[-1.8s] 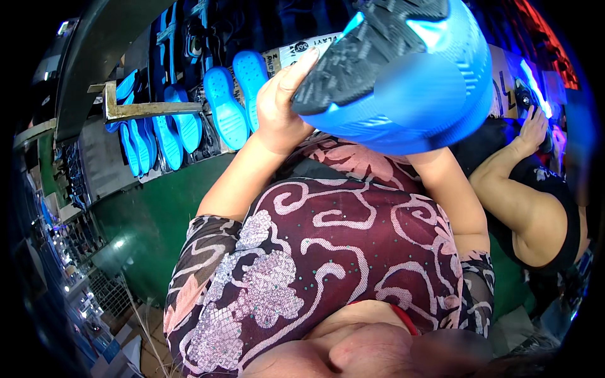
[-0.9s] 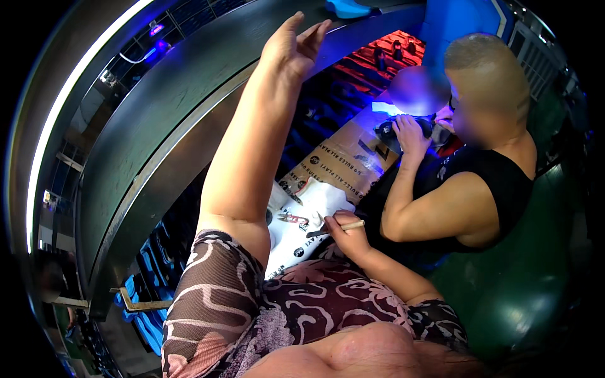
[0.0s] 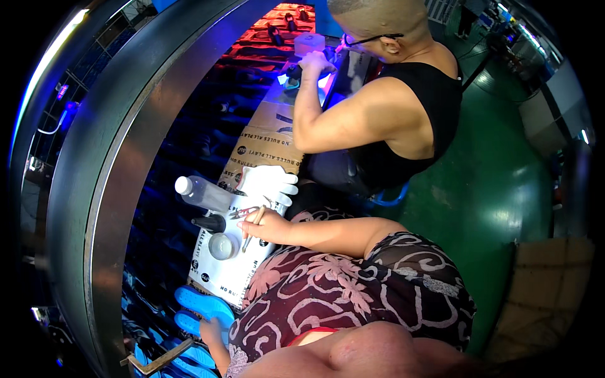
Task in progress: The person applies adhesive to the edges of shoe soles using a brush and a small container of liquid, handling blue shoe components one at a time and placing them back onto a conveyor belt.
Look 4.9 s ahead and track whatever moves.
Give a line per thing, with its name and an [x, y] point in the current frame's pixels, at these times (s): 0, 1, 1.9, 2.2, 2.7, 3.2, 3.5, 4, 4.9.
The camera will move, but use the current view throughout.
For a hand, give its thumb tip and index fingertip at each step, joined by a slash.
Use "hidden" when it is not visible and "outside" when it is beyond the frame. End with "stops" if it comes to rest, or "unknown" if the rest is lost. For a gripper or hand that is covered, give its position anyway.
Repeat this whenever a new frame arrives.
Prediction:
wooden-handled glue brush: [253, 228] [233, 253] [235, 263] [235, 262] [237, 263] [258, 228] [278, 217] [273, 222] [253, 237]
blue shoe sole: [205, 305] [172, 274] [175, 275] [175, 282] [192, 284] [164, 264] [173, 60] hidden hidden
left hand: [213, 320]/[206, 320] [214, 281]/[201, 278] [217, 283]/[203, 279] [215, 283]/[204, 277] [213, 281]/[199, 275] [195, 300]/[176, 269] [165, 104]/[181, 93] [181, 260]/[173, 251] [220, 331]/[214, 331]
right hand: [239, 226]/[247, 237] [219, 256]/[228, 258] [222, 272]/[231, 264] [221, 269]/[230, 266] [221, 271]/[229, 267] [243, 223]/[251, 231] [261, 214]/[268, 223] [259, 217]/[264, 227] [239, 229]/[248, 240]

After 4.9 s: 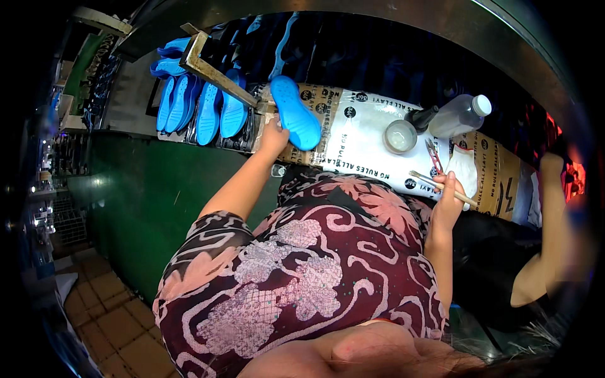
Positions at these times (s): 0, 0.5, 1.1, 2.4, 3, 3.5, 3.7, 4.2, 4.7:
wooden-handled glue brush: [443, 188] [447, 185] [426, 189] [427, 194] [456, 204] [454, 215] [456, 216] [433, 182] [424, 168]
blue shoe sole: [295, 113] [314, 114] [380, 90] [368, 96] [364, 55] hidden hidden hidden hidden
left hand: [284, 132]/[278, 124] [297, 136]/[302, 131] [371, 148]/[371, 127] [373, 150]/[375, 134] [376, 134]/[377, 105] [571, 159]/[567, 154] unknown
right hand: [452, 174]/[437, 180] [455, 169]/[440, 175] [420, 169]/[416, 178] [416, 177]/[415, 183] [460, 186]/[441, 188] [463, 203]/[448, 204] [464, 203]/[448, 203] [440, 168]/[424, 173] [432, 151]/[415, 159]

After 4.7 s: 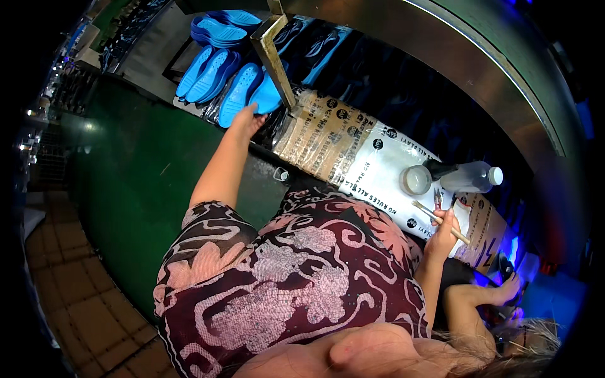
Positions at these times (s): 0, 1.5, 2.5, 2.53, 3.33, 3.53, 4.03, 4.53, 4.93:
wooden-handled glue brush: [441, 222] [443, 198] [436, 224] [437, 225] [434, 229] [437, 233] [454, 257] [440, 240] [454, 244]
blue shoe sole: [268, 92] [332, 136] [380, 109] [380, 110] [384, 138] [387, 150] [399, 186] [397, 149] [420, 117]
left hand: [255, 102]/[257, 106] [320, 152]/[323, 152] [398, 183]/[404, 169] [398, 184]/[404, 169] [404, 189]/[412, 183] [402, 192]/[414, 183] [401, 189]/[413, 181] [406, 185]/[417, 176] [432, 216]/[442, 177]
right hand: [452, 211]/[436, 213] [445, 187]/[436, 189] [436, 208]/[430, 213] [437, 208]/[431, 214] [430, 212]/[428, 217] [428, 211]/[428, 216] [432, 215]/[432, 222] [440, 219]/[436, 226] [461, 232]/[450, 235]

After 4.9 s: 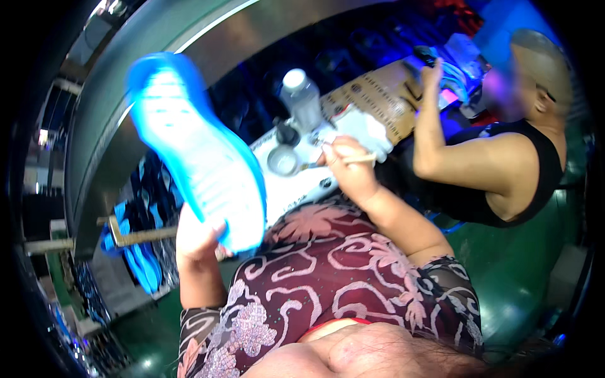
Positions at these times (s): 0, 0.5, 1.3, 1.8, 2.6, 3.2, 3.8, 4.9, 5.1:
wooden-handled glue brush: [338, 162] [338, 170] [305, 174] [301, 170] [271, 193] [273, 196] [271, 192] [325, 184] [321, 182]
blue shoe sole: hidden hidden [216, 214] [191, 202] [200, 172] [192, 178] [186, 183] outside hidden
left hand: [223, 220]/[227, 174] outside [216, 239]/[209, 233] [217, 221]/[206, 209] [231, 202]/[215, 187] [232, 202]/[213, 189] [232, 200]/[217, 189] outside [267, 61]/[286, 50]
right hand: [325, 150]/[327, 162] [328, 158]/[329, 169] [293, 166]/[292, 177] [292, 154]/[292, 171] [253, 188]/[263, 192] [254, 194]/[265, 194] [249, 188]/[261, 192] [313, 170]/[315, 181] [316, 167]/[314, 180]

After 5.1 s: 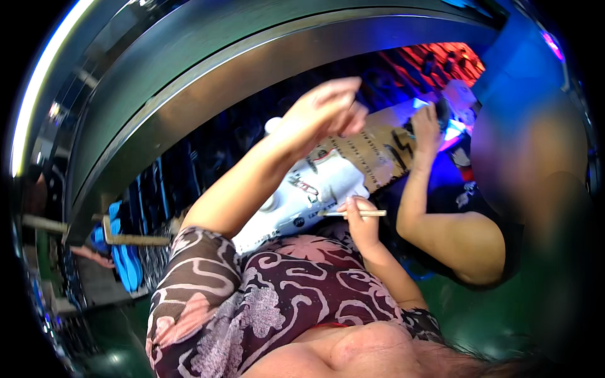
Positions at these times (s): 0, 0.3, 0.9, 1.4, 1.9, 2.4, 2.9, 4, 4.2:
wooden-handled glue brush: [352, 214] [344, 202] [309, 202] [304, 206] [312, 207] [295, 212] [303, 191] [306, 186] [298, 214]
blue shoe sole: [135, 267] [135, 267] [161, 252] [136, 267] [151, 264] [188, 261] [209, 230] [185, 194] [198, 179]
blue shoe sole: hidden hidden [173, 247] [150, 266] [164, 263] [204, 265] [224, 231] [215, 243] [214, 245]
blue shoe sole: [127, 269] [127, 269] [127, 269] [132, 253] [150, 253] [194, 248] [177, 239] stops
blue shoe sole: hidden hidden hidden [151, 239] [161, 232] [213, 231] [191, 219] stops
left hand: [347, 97]/[354, 89] [198, 250]/[202, 250] [165, 268]/[173, 268] [144, 294]/[146, 292] [157, 289]/[159, 287] [184, 291]/[186, 286] [206, 268]/[207, 264] [221, 225]/[211, 210] [237, 216]/[225, 198]
right hand: [350, 199]/[344, 211] [339, 187]/[334, 200] [303, 182]/[303, 198] [297, 188]/[298, 202] [304, 191]/[304, 205] [285, 196]/[284, 212] [290, 182]/[292, 190] [304, 169]/[296, 182] [289, 197]/[286, 208]

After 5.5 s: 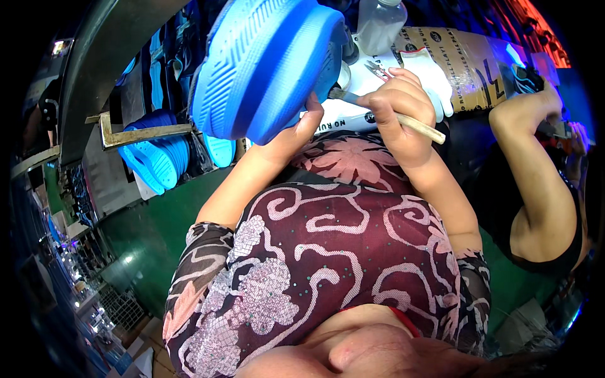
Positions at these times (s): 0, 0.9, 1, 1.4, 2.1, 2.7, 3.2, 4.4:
wooden-handled glue brush: [389, 114] [436, 119] [431, 121] [432, 130] [403, 108] [383, 99] [365, 113] [376, 117]
blue shoe sole: [268, 66] outside outside hidden hidden hidden hidden hidden
blue shoe sole: hidden hidden hidden hidden [206, 124] [213, 123] [233, 60] [257, 53]
left hand: [311, 95]/[310, 67] [291, 80]/[284, 32] [352, 108]/[362, 49] unknown
right hand: [363, 100]/[370, 106] [433, 99]/[417, 109] [433, 104]/[419, 115] [436, 114]/[421, 120] [403, 87]/[387, 103] [380, 77]/[370, 95] [348, 91]/[346, 104] [360, 101]/[359, 108]

